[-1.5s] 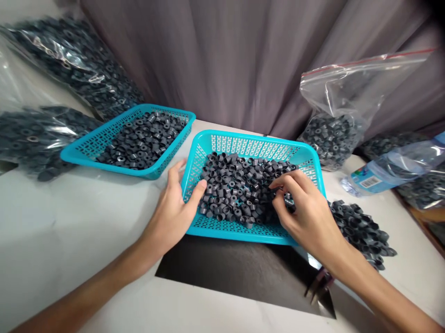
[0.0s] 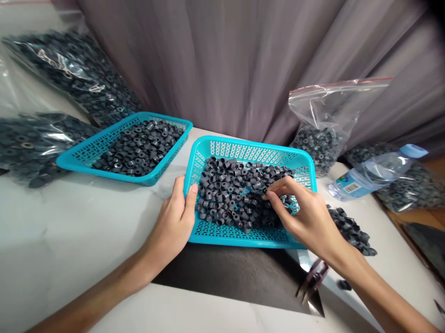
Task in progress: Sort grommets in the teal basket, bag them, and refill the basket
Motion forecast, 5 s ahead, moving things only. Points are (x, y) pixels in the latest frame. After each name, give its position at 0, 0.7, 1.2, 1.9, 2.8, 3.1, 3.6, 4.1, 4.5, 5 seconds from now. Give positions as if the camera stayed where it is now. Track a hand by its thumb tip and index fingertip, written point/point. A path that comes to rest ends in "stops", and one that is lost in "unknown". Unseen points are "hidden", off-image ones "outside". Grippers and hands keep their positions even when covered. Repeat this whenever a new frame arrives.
right hand: (271, 195)/(270, 195) (271, 196)/(272, 194) (265, 188)/(261, 186) (269, 195)/(261, 192) (245, 206)/(241, 201) (226, 208)/(227, 208) (234, 205)/(235, 207) (242, 199)/(242, 200) (240, 212)/(222, 215) (236, 210)/(212, 205)

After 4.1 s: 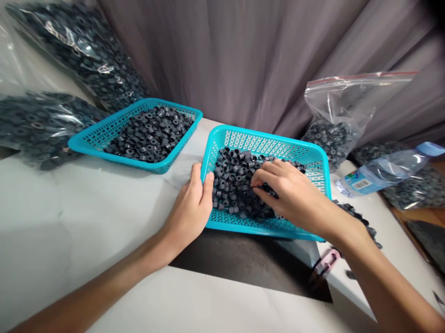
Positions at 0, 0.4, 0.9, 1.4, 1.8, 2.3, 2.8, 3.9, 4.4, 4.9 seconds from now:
right hand: (255, 188)/(254, 189) (253, 200)/(235, 203) (249, 198)/(224, 193) (281, 194)/(248, 198) (268, 189)/(236, 183) (242, 190)/(237, 189) (262, 181)/(268, 181) (262, 177)/(265, 180) (259, 186)/(257, 180) (259, 184)/(252, 183)

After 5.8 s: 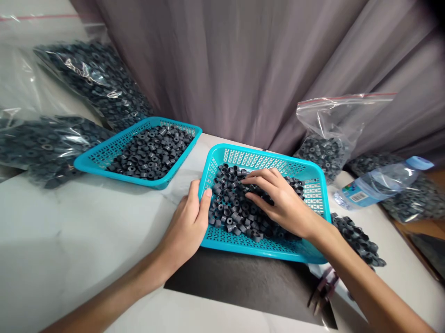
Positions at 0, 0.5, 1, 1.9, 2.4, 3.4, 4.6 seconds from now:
left hand: (210, 190)/(211, 190) (215, 194)/(216, 193) (214, 196)/(215, 193) (213, 194)/(213, 188) (213, 194)/(212, 189) (209, 192)/(212, 190) (207, 183)/(209, 180)
right hand: (249, 196)/(240, 186) (243, 186)/(240, 182) (259, 193)/(264, 196) (249, 197)/(240, 183) (260, 198)/(251, 176) (237, 226)/(234, 181) (309, 191)/(289, 182)

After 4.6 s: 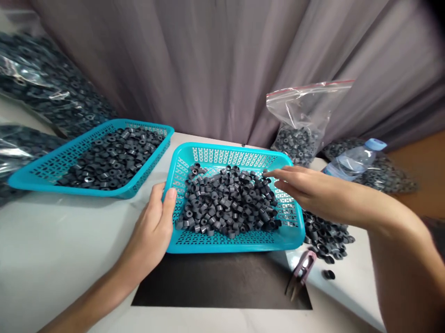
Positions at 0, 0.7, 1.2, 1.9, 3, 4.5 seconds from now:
left hand: (175, 190)/(181, 186) (173, 187)/(174, 189) (174, 189)/(173, 180) (171, 188)/(171, 180) (170, 187)/(170, 184) (172, 185)/(173, 187)
right hand: (280, 185)/(262, 179) (279, 175)/(275, 166) (291, 174)/(289, 166) (286, 179)/(289, 161) (247, 202)/(249, 206) (326, 203)/(319, 204)

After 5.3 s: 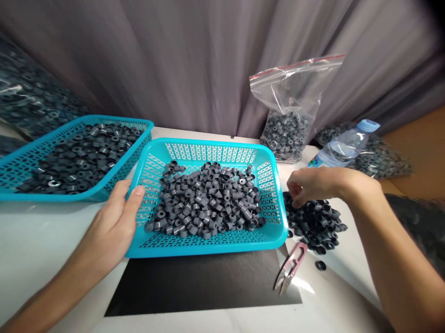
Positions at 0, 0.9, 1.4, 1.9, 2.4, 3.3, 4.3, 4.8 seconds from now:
teal plastic basket of grommets: (209, 198) (209, 198) (208, 198) (207, 198) (208, 198) hidden (170, 213) (170, 213)
small dark grey grommet: hidden hidden hidden hidden hidden (216, 184) (164, 218) (165, 216)
right hand: (296, 204)/(294, 199) (302, 200)/(297, 196) (301, 198)/(298, 196) (301, 201)/(295, 197) (299, 196)/(299, 196) (217, 189)/(226, 190) (198, 192)/(207, 186) (226, 190)/(230, 194)

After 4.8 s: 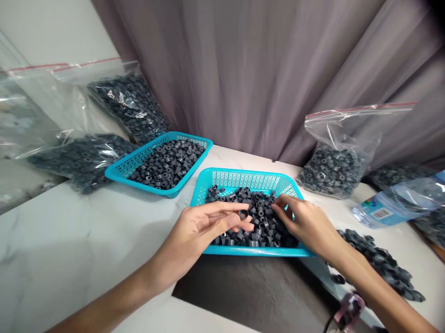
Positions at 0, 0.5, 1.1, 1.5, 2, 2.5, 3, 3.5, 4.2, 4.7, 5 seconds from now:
teal plastic basket of grommets: (248, 213) (248, 213) (253, 216) (263, 209) (263, 204) (264, 203) (257, 204) (250, 211) (254, 211) (265, 212) (267, 212)
left hand: (243, 214)/(250, 208) (240, 215)/(246, 207) (240, 226)/(244, 213) (239, 229)/(240, 204) (259, 236)/(254, 183) (260, 224)/(265, 203) (242, 201)/(229, 174) (238, 200)/(229, 177) (260, 217)/(278, 199) (259, 212)/(265, 186) (251, 209)/(279, 197)
right hand: (275, 205)/(276, 210) (276, 212)/(277, 219) (296, 199)/(291, 183) (308, 191)/(317, 180) (309, 186)/(310, 194) (307, 188)/(310, 197) (304, 192)/(307, 197) (302, 194)/(306, 200) (303, 193)/(303, 197) stops

